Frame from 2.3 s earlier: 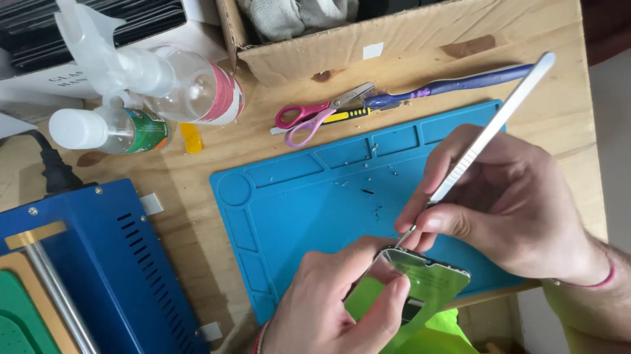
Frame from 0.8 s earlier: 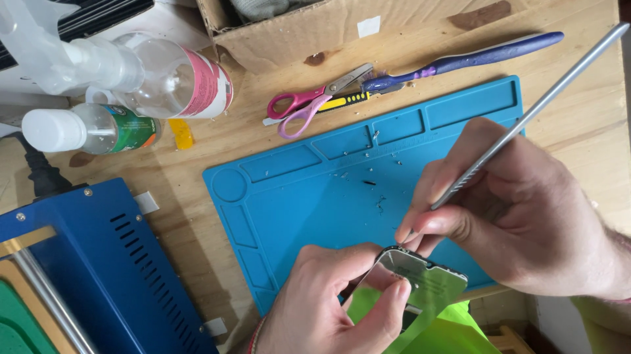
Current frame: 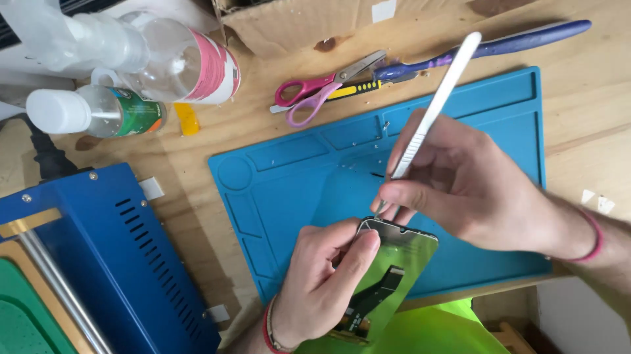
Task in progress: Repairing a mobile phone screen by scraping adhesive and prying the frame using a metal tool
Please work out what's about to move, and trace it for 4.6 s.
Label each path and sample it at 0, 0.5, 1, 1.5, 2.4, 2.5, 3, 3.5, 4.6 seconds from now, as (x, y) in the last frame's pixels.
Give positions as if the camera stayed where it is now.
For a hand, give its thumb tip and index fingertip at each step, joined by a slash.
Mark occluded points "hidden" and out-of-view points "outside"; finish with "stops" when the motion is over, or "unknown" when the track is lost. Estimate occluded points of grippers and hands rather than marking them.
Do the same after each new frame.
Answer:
phone screen panel with flex cable: (383, 280) (368, 272) stops
metal scalpel: (426, 123) (405, 137) (412, 139) (421, 145) (418, 139) (422, 140) (432, 143) (425, 144) (424, 145)
right hand: (385, 200)/(393, 181) (378, 201)/(374, 194) (378, 207)/(372, 199) (385, 209)/(383, 206) (386, 204)/(388, 201) (388, 206)/(385, 197) (384, 209)/(380, 200) (383, 210)/(379, 204) (386, 211)/(385, 208)

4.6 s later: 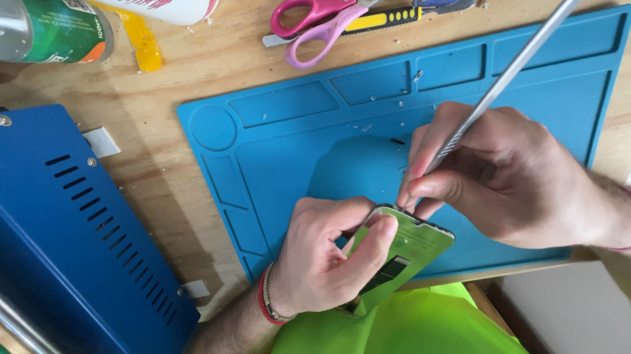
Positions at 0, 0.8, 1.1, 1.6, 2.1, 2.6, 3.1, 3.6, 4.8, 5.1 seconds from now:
metal scalpel: (488, 99) (488, 99) (481, 97) (476, 98) (482, 97) (502, 95) (501, 100) (449, 119) (425, 127) (462, 106)
left hand: (392, 221)/(347, 252) (391, 223)/(349, 250) (390, 220)/(350, 250) (390, 224)/(350, 250) (392, 223)/(353, 254) (392, 224)/(352, 251) (394, 227)/(349, 252) (405, 238)/(356, 257) (395, 234)/(346, 251) (395, 232)/(341, 252)
right hand: (420, 185)/(417, 182) (417, 183)/(409, 175) (417, 180)/(411, 166) (417, 181)/(411, 173) (422, 183)/(416, 180) (419, 178)/(412, 172) (415, 193)/(407, 185) (416, 206)/(427, 210) (416, 206)/(419, 207) (409, 198)/(399, 193)

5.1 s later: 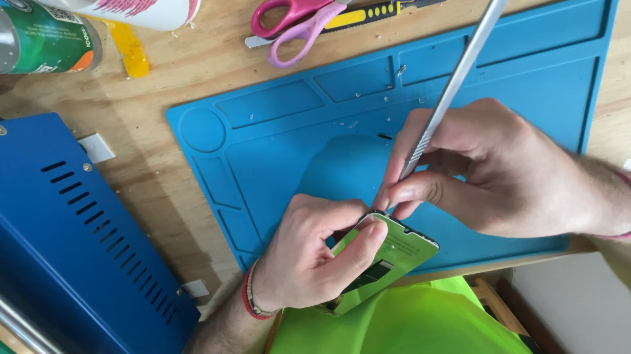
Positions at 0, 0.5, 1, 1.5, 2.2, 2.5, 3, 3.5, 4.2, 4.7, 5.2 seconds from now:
phone screen panel with flex cable: (377, 263) (374, 260) (383, 267) (371, 283) (355, 282) (356, 278) (358, 280) (355, 273) (352, 277) (320, 311) (344, 331)
metal scalpel: (445, 100) (463, 100) (428, 102) (423, 116) (408, 123) (413, 125) (400, 136) (416, 104) (491, 254) (490, 285) (445, 266)
left hand: (383, 228)/(331, 249) (382, 228)/(339, 251) (388, 238)/(354, 257) (383, 240)/(375, 260) (386, 242)/(340, 266) (388, 237)/(343, 263) (390, 243)/(358, 268) (379, 226)/(332, 251) (361, 248)/(385, 242) (344, 269)/(305, 292) (380, 300)/(315, 311)
right hand: (396, 194)/(386, 189) (398, 193)/(390, 199) (398, 195)/(396, 199) (398, 208)/(381, 179) (391, 203)/(387, 187) (393, 215)/(393, 202) (394, 217)/(393, 206) (409, 186)/(403, 181) (450, 291)/(412, 258) (419, 297)/(401, 271) (404, 271)/(382, 236)

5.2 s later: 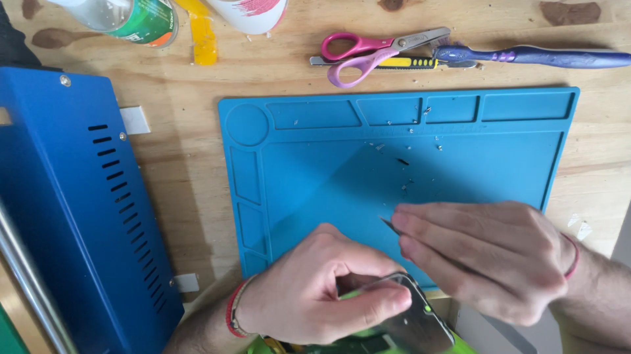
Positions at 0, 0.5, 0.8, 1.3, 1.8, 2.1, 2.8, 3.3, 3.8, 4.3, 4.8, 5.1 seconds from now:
phone screen panel with flex cable: (375, 320) (365, 295) (369, 291) (360, 297) (367, 299) (368, 292) (352, 286) (359, 291) (363, 285) (362, 286) (348, 293) (348, 291)
metal scalpel: (463, 270) (551, 277) (468, 236) (455, 230) (475, 214) (476, 235) (433, 245) (461, 223) (482, 225) (466, 233) (441, 250) (431, 247)
left hand: (410, 294)/(346, 302) (391, 260)/(339, 282) (399, 261)/(364, 282) (395, 261)/(338, 273) (403, 266)/(348, 280) (400, 258)/(345, 275) (396, 239)/(357, 264) (396, 249)/(347, 268) (398, 244)/(359, 266) (397, 248)/(362, 269) (392, 249)/(360, 269) (390, 244)/(357, 266)
right hand: (429, 272)/(407, 243) (468, 255)/(449, 239) (403, 267)/(395, 243) (407, 236)/(408, 238) (412, 216)/(402, 214) (406, 248)/(406, 252) (389, 244)/(398, 241) (416, 215)/(422, 221) (408, 239)/(400, 238) (402, 240)/(402, 243) (389, 264)/(399, 251) (394, 239)/(394, 240)

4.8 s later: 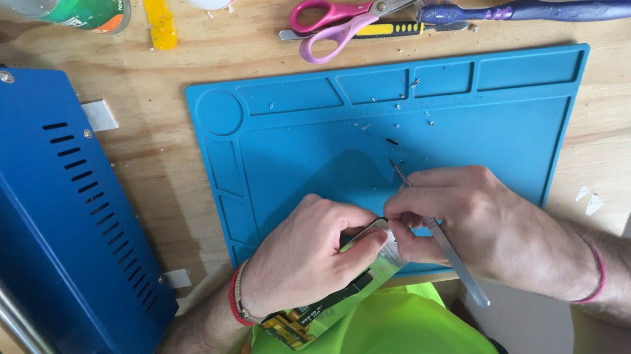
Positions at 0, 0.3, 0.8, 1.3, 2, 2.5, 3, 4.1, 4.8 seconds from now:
phone screen panel with flex cable: (341, 282) (340, 280) (360, 273) (361, 275) (360, 285) (359, 287) (362, 289) (362, 295) (359, 295)
metal scalpel: (438, 232) (427, 229) (484, 186) (524, 182) (527, 147) (511, 146) (501, 136) (457, 149) (443, 150)
left hand: (386, 233)/(353, 256) (383, 229)/(349, 253) (394, 231)/(340, 257) (395, 232)/(342, 259) (394, 244)/(336, 267) (395, 246)/(329, 265) (400, 249)/(338, 273) (404, 263)/(339, 278) (403, 265)/(339, 280)
right hand: (384, 249)/(393, 235) (388, 223)/(388, 224) (404, 200)/(408, 197) (484, 167)/(403, 110) (446, 208)/(456, 184) (430, 208)/(439, 192) (430, 206)/(448, 191) (421, 218)/(429, 207) (414, 215)/(417, 204)

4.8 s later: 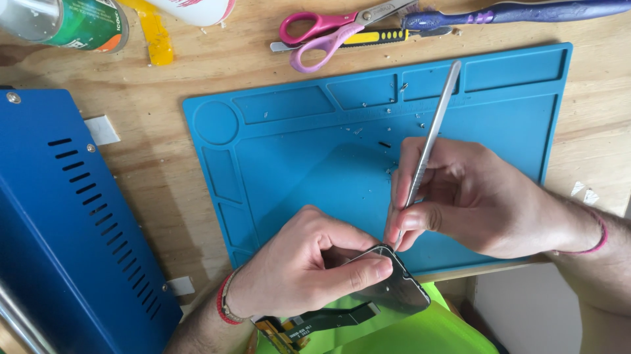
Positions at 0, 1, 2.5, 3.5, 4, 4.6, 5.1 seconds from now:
metal scalpel: (426, 154) (425, 157) (416, 165) (413, 166) (421, 159) (559, 56) (448, 186)
left hand: (391, 267)/(331, 283) (394, 266)/(333, 281) (398, 272)/(335, 284) (399, 276)/(336, 287) (396, 268)/(336, 285) (402, 273)/(352, 293) (400, 276)/(366, 295)
right hand: (401, 218)/(403, 208) (396, 227)/(402, 220) (394, 230)/(402, 226) (397, 226)/(406, 218) (399, 227)/(408, 215) (454, 111)/(473, 101) (405, 164)/(402, 160)

